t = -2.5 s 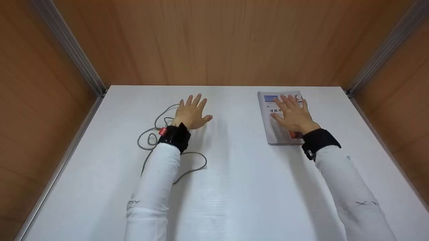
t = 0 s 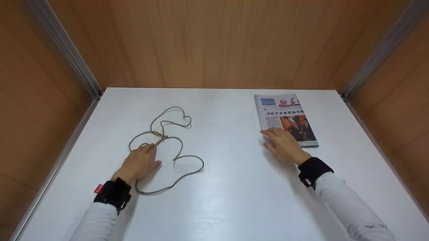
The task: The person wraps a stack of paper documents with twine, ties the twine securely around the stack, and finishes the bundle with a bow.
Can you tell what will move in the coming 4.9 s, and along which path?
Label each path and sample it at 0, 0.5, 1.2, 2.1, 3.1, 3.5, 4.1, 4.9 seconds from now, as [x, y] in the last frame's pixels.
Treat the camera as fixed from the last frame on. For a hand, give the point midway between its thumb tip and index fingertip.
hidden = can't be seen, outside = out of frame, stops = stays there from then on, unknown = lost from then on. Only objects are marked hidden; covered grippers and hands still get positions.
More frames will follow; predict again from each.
brown twine: hidden [168, 140] [179, 146] [199, 153] [202, 151] [207, 154] [226, 155] [233, 154]

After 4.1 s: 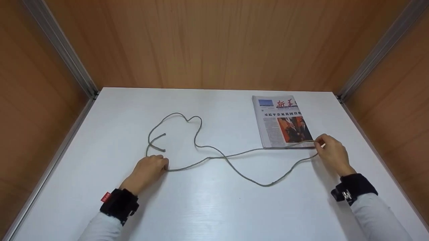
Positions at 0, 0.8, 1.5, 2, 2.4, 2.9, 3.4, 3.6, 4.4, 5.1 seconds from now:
brown twine: [225, 157] [232, 156] [233, 156] [233, 156] [233, 156] [236, 159] [238, 159] [234, 157] [239, 169] [244, 164]
left hand: [162, 169] [162, 167] [189, 172] [233, 178] [254, 180] [250, 181] [231, 179] [214, 176] [172, 168] [169, 171]
right hand: [314, 143] [323, 144] [295, 148] [268, 157] [253, 157] [256, 161] [269, 158] [277, 154] [307, 144] [335, 149]

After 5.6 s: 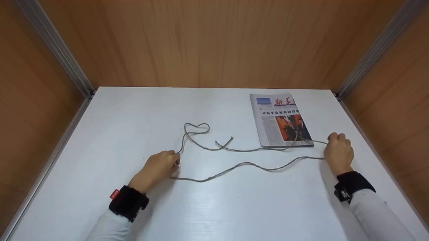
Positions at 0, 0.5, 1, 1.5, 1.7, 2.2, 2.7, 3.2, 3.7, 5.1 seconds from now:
left hand: [174, 165] [192, 151] [201, 152] [196, 158] [192, 156] [168, 155] [147, 163] [144, 165] [152, 164] [172, 170]
right hand: [329, 141] [280, 147] [279, 153] [280, 155] [283, 152] [311, 144] [338, 144] [357, 144] [343, 144] [281, 169]

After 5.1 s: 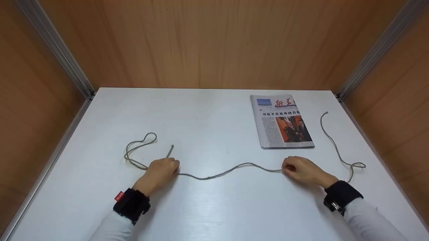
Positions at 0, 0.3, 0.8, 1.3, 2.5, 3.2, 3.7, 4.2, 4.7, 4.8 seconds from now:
brown twine: [247, 163] [246, 158] [246, 153] [246, 151] [259, 153] stops
left hand: [172, 172] [173, 165] [176, 157] [174, 157] [226, 144] [255, 134] [258, 133] stops
right hand: [281, 171] [283, 159] [287, 151] [285, 152] [306, 140] [307, 135] stops

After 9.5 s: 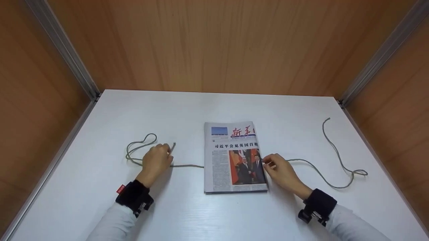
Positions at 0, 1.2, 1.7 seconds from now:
brown twine: [194, 165] [196, 167] [225, 144]
left hand: [167, 156] [185, 151] [210, 147]
right hand: [261, 165] [250, 163] [241, 156]

